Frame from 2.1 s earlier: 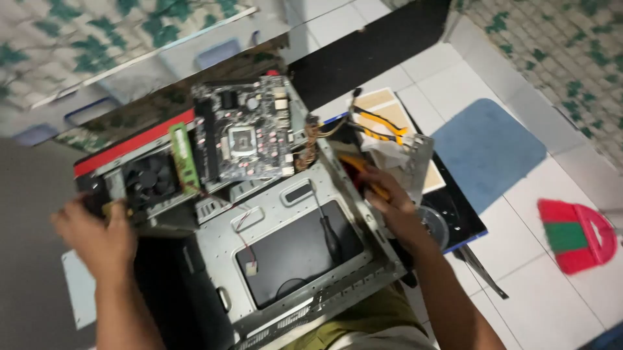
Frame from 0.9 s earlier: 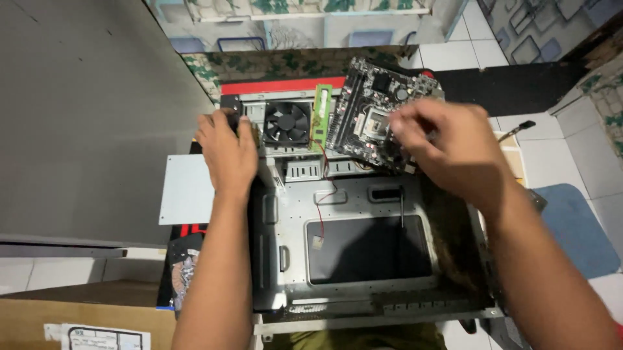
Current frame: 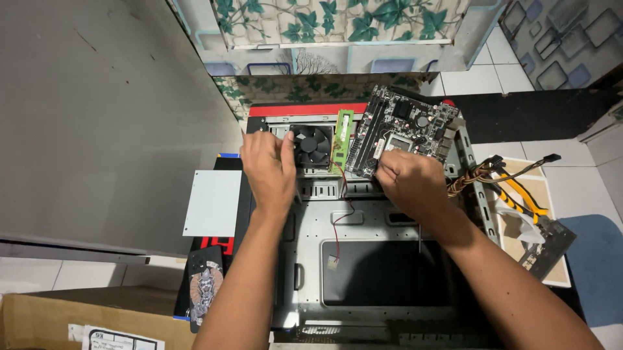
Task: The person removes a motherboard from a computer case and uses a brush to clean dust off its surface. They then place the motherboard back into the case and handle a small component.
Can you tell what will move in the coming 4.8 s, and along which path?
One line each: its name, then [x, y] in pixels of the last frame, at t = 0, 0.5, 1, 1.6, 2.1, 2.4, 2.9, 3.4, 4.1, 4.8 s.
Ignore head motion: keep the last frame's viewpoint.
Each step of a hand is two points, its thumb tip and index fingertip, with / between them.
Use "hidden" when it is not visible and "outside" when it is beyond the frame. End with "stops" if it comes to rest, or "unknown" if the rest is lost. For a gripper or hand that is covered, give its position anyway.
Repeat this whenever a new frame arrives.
black motherboard: [402, 132] [402, 132] [402, 132] [402, 132] [402, 132] [402, 132] [399, 143] [400, 143] [399, 146] [414, 140]
left hand: [288, 135]/[281, 156] [268, 146]/[272, 162] [271, 137]/[276, 145] [270, 148]/[271, 173] [285, 157]/[280, 180] [297, 157]/[291, 181] [381, 192]/[377, 199] [393, 187]/[390, 184] [395, 190]/[396, 191] [405, 192]/[409, 194]
right hand: [378, 166]/[397, 181] [431, 132]/[421, 127] [408, 174]/[406, 188] [386, 164]/[396, 175] [389, 164]/[400, 176] [406, 150]/[416, 160] [418, 152]/[441, 116] [422, 146]/[444, 115] [447, 143]/[446, 122] [479, 124]/[487, 115]

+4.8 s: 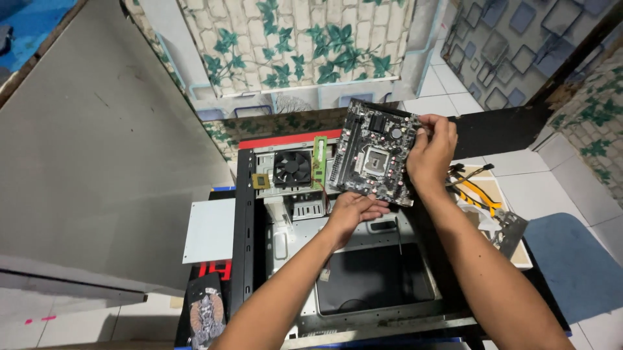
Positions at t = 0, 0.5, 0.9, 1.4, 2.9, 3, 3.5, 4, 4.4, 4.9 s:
black motherboard: [378, 153] [340, 129] [302, 131] [255, 150] [247, 159] [241, 158] [222, 179] [230, 150] [287, 142] [319, 140]
orange-handled paintbrush: [459, 229] [459, 229] [459, 229] [459, 229] [459, 229] [459, 229] [459, 229] [457, 234] [466, 231] [477, 227]
left hand: [376, 195]/[380, 197] [329, 171]/[310, 155] [256, 149]/[273, 146] [250, 149]/[274, 147] [251, 156]/[273, 153] [251, 155]/[263, 136] [226, 152]/[236, 152] [241, 155]/[250, 136] [247, 168]/[270, 156] [258, 169]/[259, 184]
right hand: [421, 131]/[423, 123] [406, 135]/[416, 134] [367, 170]/[392, 161] [405, 141]/[396, 133] [462, 349]/[471, 331] [465, 346]/[473, 328] [537, 287]/[532, 278] [461, 254]/[457, 252] [457, 237]/[453, 223] [475, 226]/[466, 237]

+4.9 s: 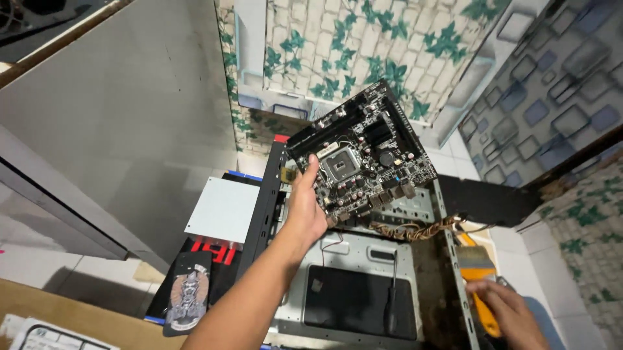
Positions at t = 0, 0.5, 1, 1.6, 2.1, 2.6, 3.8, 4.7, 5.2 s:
black motherboard: [360, 154] [344, 143] [332, 162] [339, 165] [348, 170] [341, 166] [334, 162] [340, 160] [339, 164]
orange-handled paintbrush: [478, 277] [598, 203] [404, 158] [387, 186] [377, 205] [397, 184] [393, 180] [407, 183] [404, 182]
left hand: [319, 157]/[298, 174] [299, 147]/[276, 156] [298, 157]/[296, 151] [307, 168]/[308, 168] [313, 174]/[312, 168] [313, 167]/[311, 161] [306, 165]/[302, 165] [300, 164]/[304, 164] [306, 165]/[305, 166]
right hand: [478, 275]/[464, 285] [542, 247]/[581, 237] [430, 178]/[413, 182] [375, 189]/[376, 174] [366, 208]/[358, 211] [387, 192]/[378, 190] [378, 193]/[372, 187] [396, 195]/[389, 190] [393, 194]/[386, 190]

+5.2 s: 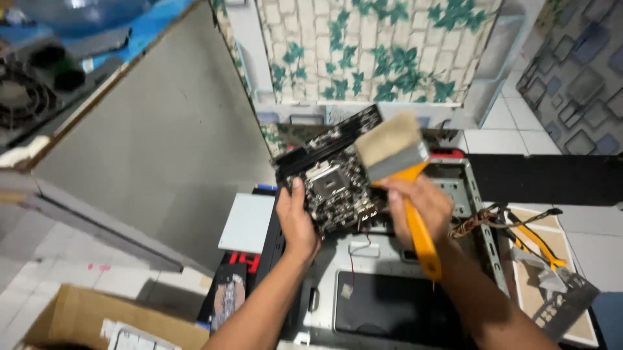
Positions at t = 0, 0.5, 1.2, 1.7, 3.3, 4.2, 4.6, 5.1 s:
black motherboard: [337, 170] [353, 175] [351, 176] [310, 152] [249, 290] [225, 289] [242, 295] [227, 295]
orange-handled paintbrush: [402, 182] [371, 195] [366, 198] [359, 231] outside outside outside outside
left hand: [299, 178]/[304, 176] [312, 179]/[319, 172] [308, 180]/[317, 177] [262, 169]/[270, 167] outside [195, 328]/[226, 304] [205, 331]/[235, 308] [190, 336]/[217, 313]
right hand: [395, 196]/[386, 192] [358, 220]/[347, 212] [353, 215]/[351, 214] [348, 235]/[349, 237] outside outside outside outside

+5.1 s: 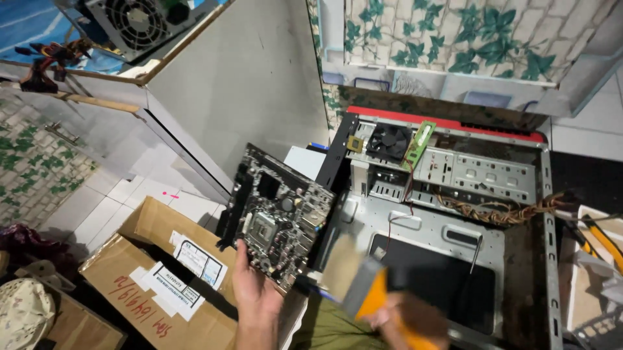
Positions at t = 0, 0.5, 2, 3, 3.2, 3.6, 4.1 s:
black motherboard: [275, 217] [276, 219] [255, 227] [319, 258] [317, 251] [304, 250] [287, 242]
orange-handled paintbrush: [373, 297] [399, 268] [393, 331] [408, 305] [399, 307] [416, 316] [461, 313]
left hand: [242, 239]/[265, 229] [236, 241]/[256, 230] [205, 236]/[218, 237] [198, 284]/[273, 236] [304, 318]/[324, 307] [305, 298]/[309, 292] [296, 291]/[283, 310]
right hand: [383, 311]/[376, 313] [399, 288]/[406, 287] [419, 339]/[404, 317] [384, 306]/[397, 297] [374, 304]/[383, 289] [392, 325]/[382, 319] [506, 331]/[478, 308]

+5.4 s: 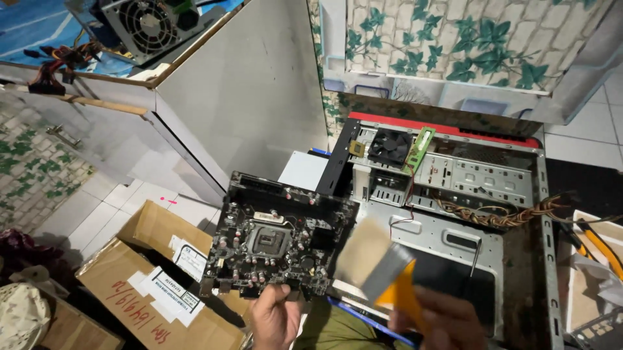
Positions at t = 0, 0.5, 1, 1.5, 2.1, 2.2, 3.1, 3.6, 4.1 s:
black motherboard: [280, 238] [280, 237] [283, 234] [304, 211] [423, 114] [419, 117] [421, 135] [412, 135] [407, 140]
orange-handled paintbrush: [397, 287] [388, 297] [347, 313] [378, 324] [539, 151] [492, 145] [455, 194] [454, 191] [450, 195]
left hand: [286, 287]/[270, 309] [287, 287]/[271, 306] [290, 281]/[280, 307] [308, 260]/[297, 273] [410, 162]/[411, 149] [400, 168]/[402, 155] [400, 177]/[400, 165] [391, 176]/[396, 163] [388, 177]/[396, 165]
right hand: [426, 320]/[413, 300] [410, 313]/[393, 317] [377, 335]/[360, 315] [394, 346]/[389, 332] [531, 161]/[563, 161] [486, 156]/[508, 148] [439, 189]/[447, 196] [442, 184]/[454, 191] [437, 183]/[448, 183]

